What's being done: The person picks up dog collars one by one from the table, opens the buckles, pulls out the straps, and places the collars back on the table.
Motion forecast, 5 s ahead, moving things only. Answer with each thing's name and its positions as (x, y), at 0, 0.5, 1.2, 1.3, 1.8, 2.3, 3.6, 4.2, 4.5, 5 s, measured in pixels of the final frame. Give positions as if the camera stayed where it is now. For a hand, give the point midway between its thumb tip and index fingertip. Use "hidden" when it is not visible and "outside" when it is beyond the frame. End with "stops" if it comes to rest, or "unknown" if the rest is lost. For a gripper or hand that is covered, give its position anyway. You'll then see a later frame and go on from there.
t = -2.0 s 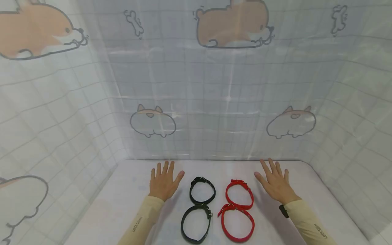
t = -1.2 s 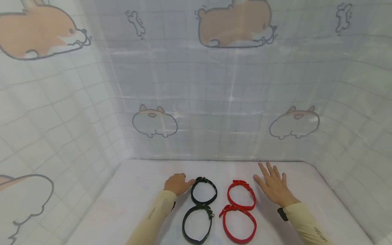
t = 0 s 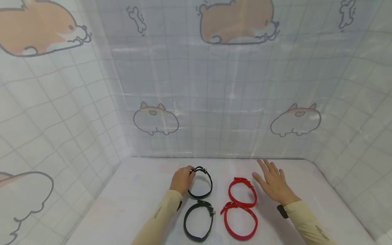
black dog collar: (200, 197) (206, 194) (222, 206) (223, 207) (226, 200) (223, 200) (222, 197) stops
left hand: (189, 172) (196, 169) (216, 180) (218, 181) (224, 186) stops
right hand: (251, 169) (239, 172) (225, 180) (226, 182) (224, 189) (225, 186) (229, 185) (227, 185) stops

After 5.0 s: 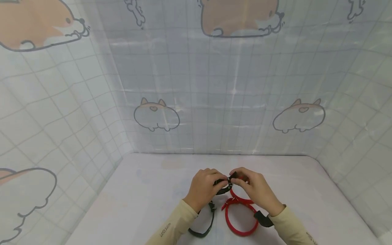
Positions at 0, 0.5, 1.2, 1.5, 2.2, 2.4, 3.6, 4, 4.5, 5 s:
black dog collar: (222, 191) (223, 189) (222, 188) (225, 190) (225, 199) (225, 199) (227, 200) stops
left hand: (223, 182) (223, 183) (222, 184) (219, 182) (223, 186) (223, 184) (218, 178) stops

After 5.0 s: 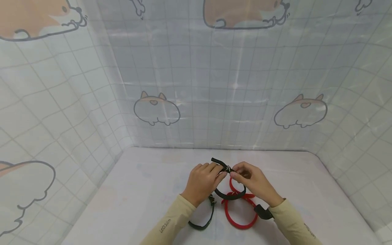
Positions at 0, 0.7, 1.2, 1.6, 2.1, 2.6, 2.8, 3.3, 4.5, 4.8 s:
black dog collar: (230, 197) (229, 200) (228, 201) (228, 201) (228, 205) (231, 208) (230, 207) (230, 208) (218, 164) (218, 162)
left hand: (219, 173) (219, 174) (217, 173) (219, 175) (218, 174) (220, 173) (221, 172) (216, 169) (193, 146) (192, 145)
right hand: (227, 175) (226, 176) (226, 176) (226, 176) (228, 178) (229, 177) (229, 176) (229, 175) (238, 148) (237, 146)

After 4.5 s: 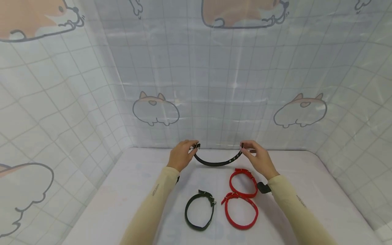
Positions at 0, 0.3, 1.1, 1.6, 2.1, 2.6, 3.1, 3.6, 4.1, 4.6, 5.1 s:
red dog collar: (244, 195) (244, 195) (244, 195) (244, 195) (244, 195) (244, 195) (244, 194) (244, 190) (237, 180) (228, 191) (226, 190)
left hand: (193, 146) (191, 145) (180, 150) (174, 157) (176, 155) (184, 157) (191, 164) (196, 163) (212, 165) (222, 174) (221, 174)
right hand: (237, 147) (237, 146) (249, 152) (255, 164) (251, 157) (242, 167) (242, 175) (240, 165) (231, 166) (224, 175) (225, 175)

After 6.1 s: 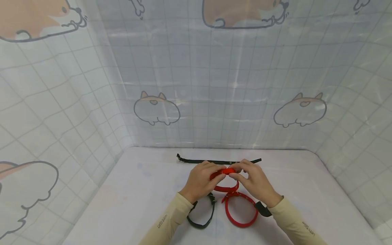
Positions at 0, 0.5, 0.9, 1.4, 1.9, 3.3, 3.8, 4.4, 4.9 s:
red dog collar: (225, 189) (222, 186) (222, 186) (224, 184) (225, 181) (226, 190) (225, 189) (228, 192) (228, 197)

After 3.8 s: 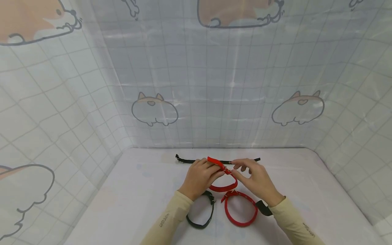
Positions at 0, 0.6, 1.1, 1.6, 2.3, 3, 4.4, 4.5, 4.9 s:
red dog collar: (223, 189) (226, 192) (226, 197) (228, 197) (228, 197) (230, 195) (229, 197) (228, 200) (230, 196)
right hand: (227, 170) (225, 174) stops

